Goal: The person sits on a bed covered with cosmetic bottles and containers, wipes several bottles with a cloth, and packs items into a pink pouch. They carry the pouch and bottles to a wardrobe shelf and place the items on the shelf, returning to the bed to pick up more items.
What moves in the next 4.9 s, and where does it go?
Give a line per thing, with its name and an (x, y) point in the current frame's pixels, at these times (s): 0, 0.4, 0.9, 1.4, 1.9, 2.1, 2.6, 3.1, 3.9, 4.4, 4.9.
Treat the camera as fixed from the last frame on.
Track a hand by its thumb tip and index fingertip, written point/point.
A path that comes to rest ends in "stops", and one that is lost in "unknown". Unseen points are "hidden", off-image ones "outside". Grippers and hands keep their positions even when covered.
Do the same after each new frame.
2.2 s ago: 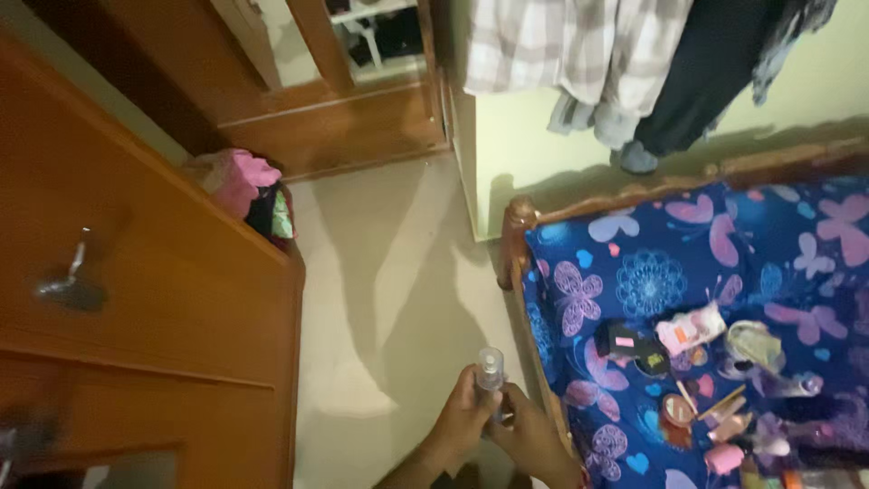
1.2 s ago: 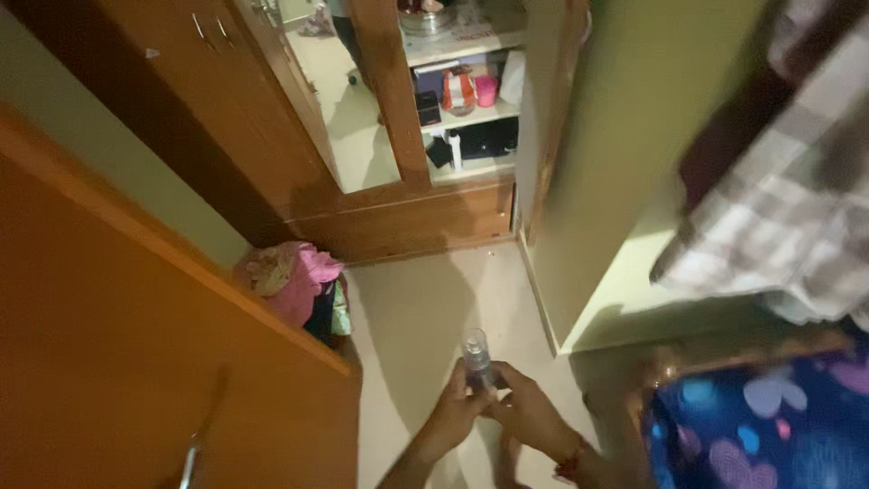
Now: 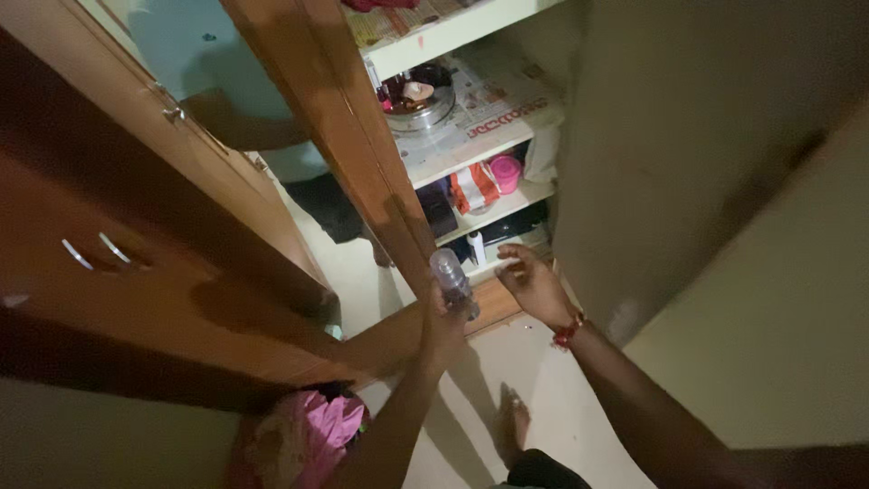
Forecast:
clear bluish spray bottle: (454, 283) (438, 219) (428, 194) (427, 176) (426, 172) (424, 167) (419, 142) (404, 129) hidden hidden (394, 107)
round steel container: (418, 103) (418, 103) (416, 123) (424, 127) (445, 120) (447, 117) (461, 102) stops
left hand: (468, 294)/(457, 276) (457, 235)/(444, 225) (448, 214)/(436, 200) (447, 189)/(431, 182) (446, 187)/(427, 179) (443, 183)/(430, 179) (437, 157)/(421, 150) (447, 201)/(429, 177) (455, 229)/(449, 194) (465, 225)/(456, 189) (468, 222)/(453, 185)
right hand: (499, 271)/(501, 250) (449, 177)/(453, 160) (430, 146)/(427, 125) (440, 140)/(439, 124) (476, 138)/(475, 121) (479, 129)/(477, 114) (434, 175)/(433, 151) (449, 187)/(441, 194) (421, 169)/(416, 178) (383, 122)/(383, 115) (404, 140)/(400, 132)

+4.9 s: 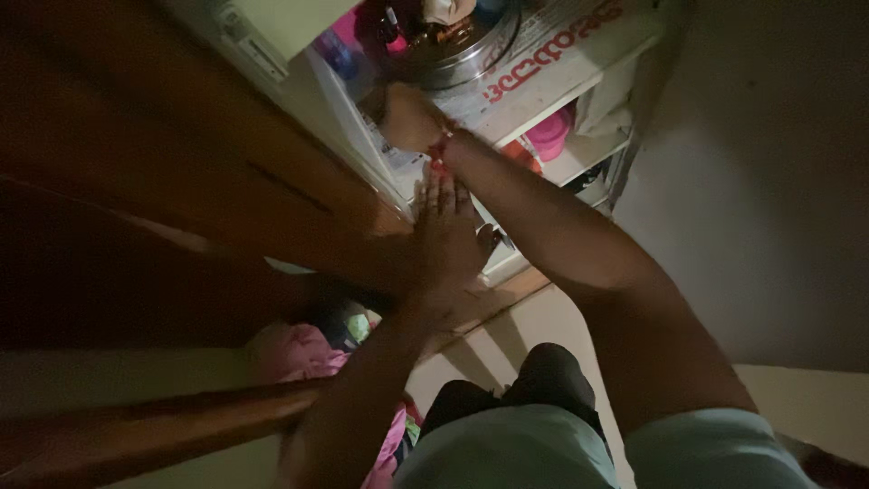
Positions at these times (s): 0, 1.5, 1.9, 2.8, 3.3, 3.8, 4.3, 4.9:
left hand: (489, 229)/(457, 175) outside/(725, 477) outside unknown
right hand: (368, 111)/(360, 99) outside outside unknown

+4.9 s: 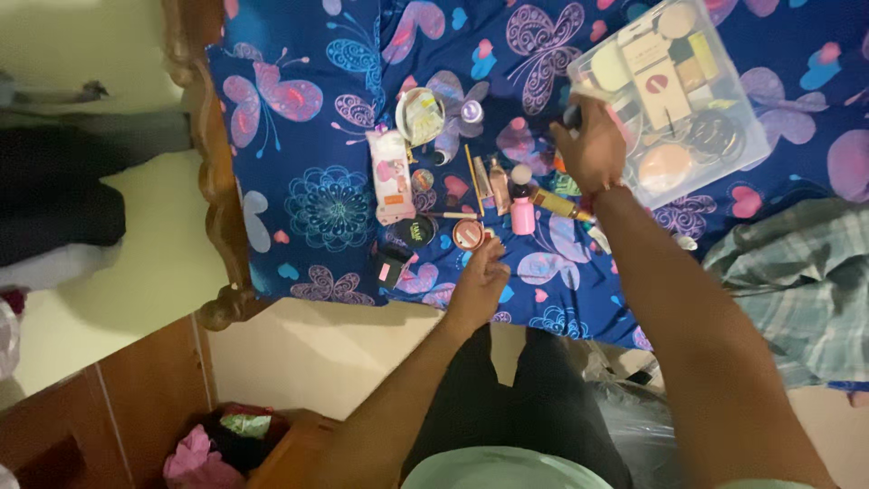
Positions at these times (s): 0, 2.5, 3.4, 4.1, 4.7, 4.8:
black Fogg deodorant can: (573, 117) (575, 229) (602, 148) (553, 160) (541, 130) (544, 131)
green plaid cloth: (804, 288) hidden outside outside outside outside
left hand: (508, 267)/(500, 234) (569, 254)/(564, 170) (618, 238)/(604, 110) (585, 233)/(592, 111) (603, 165)/(569, 91) (606, 160)/(563, 95)

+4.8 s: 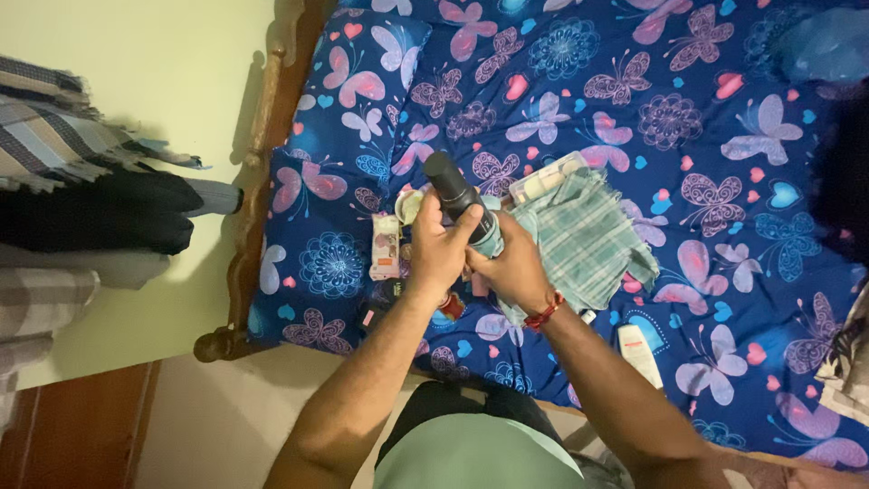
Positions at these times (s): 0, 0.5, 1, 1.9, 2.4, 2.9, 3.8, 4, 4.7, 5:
black Fogg deodorant can: (458, 200) (472, 214) (472, 208) (446, 238) (393, 262) (240, 369) outside outside outside outside
green plaid cloth: (578, 242) (586, 240) (588, 243) (692, 179) (563, 231) (563, 231) hidden hidden hidden hidden
left hand: (479, 209)/(464, 185) (469, 223)/(468, 187) (487, 225)/(467, 197) (446, 238)/(431, 217) (410, 263)/(392, 246) (263, 366)/(235, 351) outside outside outside outside
right hand: (465, 252)/(476, 224) (484, 268)/(475, 246) (469, 253)/(472, 222) (839, 105)/(834, 96) (461, 250)/(453, 228) (291, 380)/(272, 350) outside outside outside outside

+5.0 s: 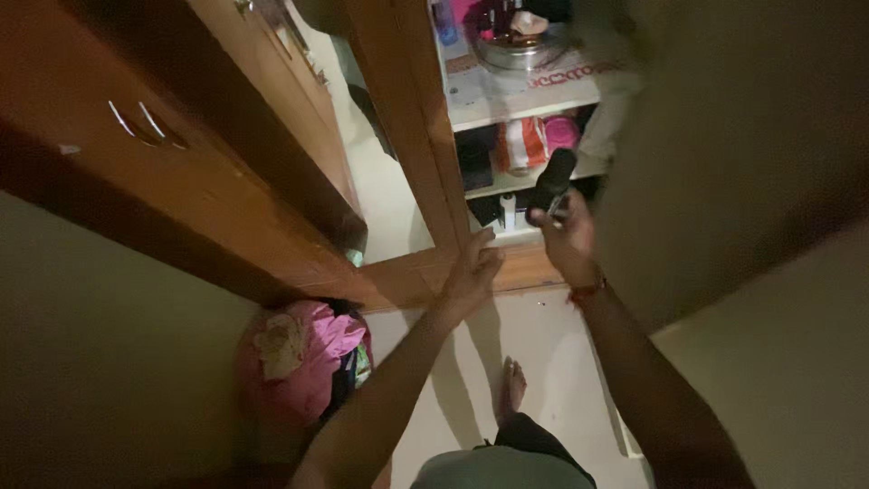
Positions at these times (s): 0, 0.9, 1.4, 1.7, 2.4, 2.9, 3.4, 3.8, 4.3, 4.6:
clear bluish spray bottle: (444, 23) (444, 23) (444, 23) (444, 23) (444, 23) (477, 24) (515, 26) (550, 27) (543, 27) (540, 7)
black Fogg deodorant can: (551, 187) (592, 44) (600, 37) stops
round steel container: (523, 38) (523, 38) (549, 27) (563, 24) (561, 6) stops
left hand: (501, 254)/(490, 231) (510, 108)/(518, 79) (531, 56)/(508, 29) (555, 62)/(532, 26) (498, 92)/(482, 76) (474, 92)/(470, 79) (467, 95)/(459, 86) (480, 96)/(474, 85) stops
right hand: (534, 210)/(544, 191) (577, 71)/(596, 67) (583, 76)/(601, 54) (582, 76)/(606, 52) (513, 61)/(513, 52) (448, 20)/(453, 2) (459, 36)/(471, 14) (532, 72)/(549, 55) (530, 74)/(557, 49) (513, 74)/(527, 59)

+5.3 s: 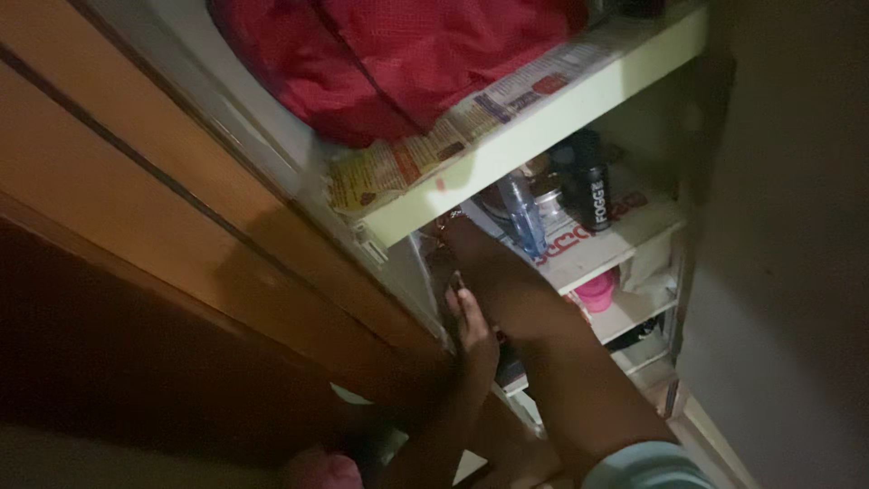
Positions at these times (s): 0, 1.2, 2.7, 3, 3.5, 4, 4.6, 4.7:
pink zippered pouch: hidden (442, 248) (465, 287) (515, 361) outside outside hidden hidden
left hand: (461, 293)/(460, 271) (510, 331)/(511, 331) (523, 391)/(533, 394) (534, 478)/(554, 480) outside outside unknown
right hand: (394, 188)/(387, 174) (455, 273)/(449, 263) (487, 256)/(476, 240) (589, 334)/(582, 325) outside unknown

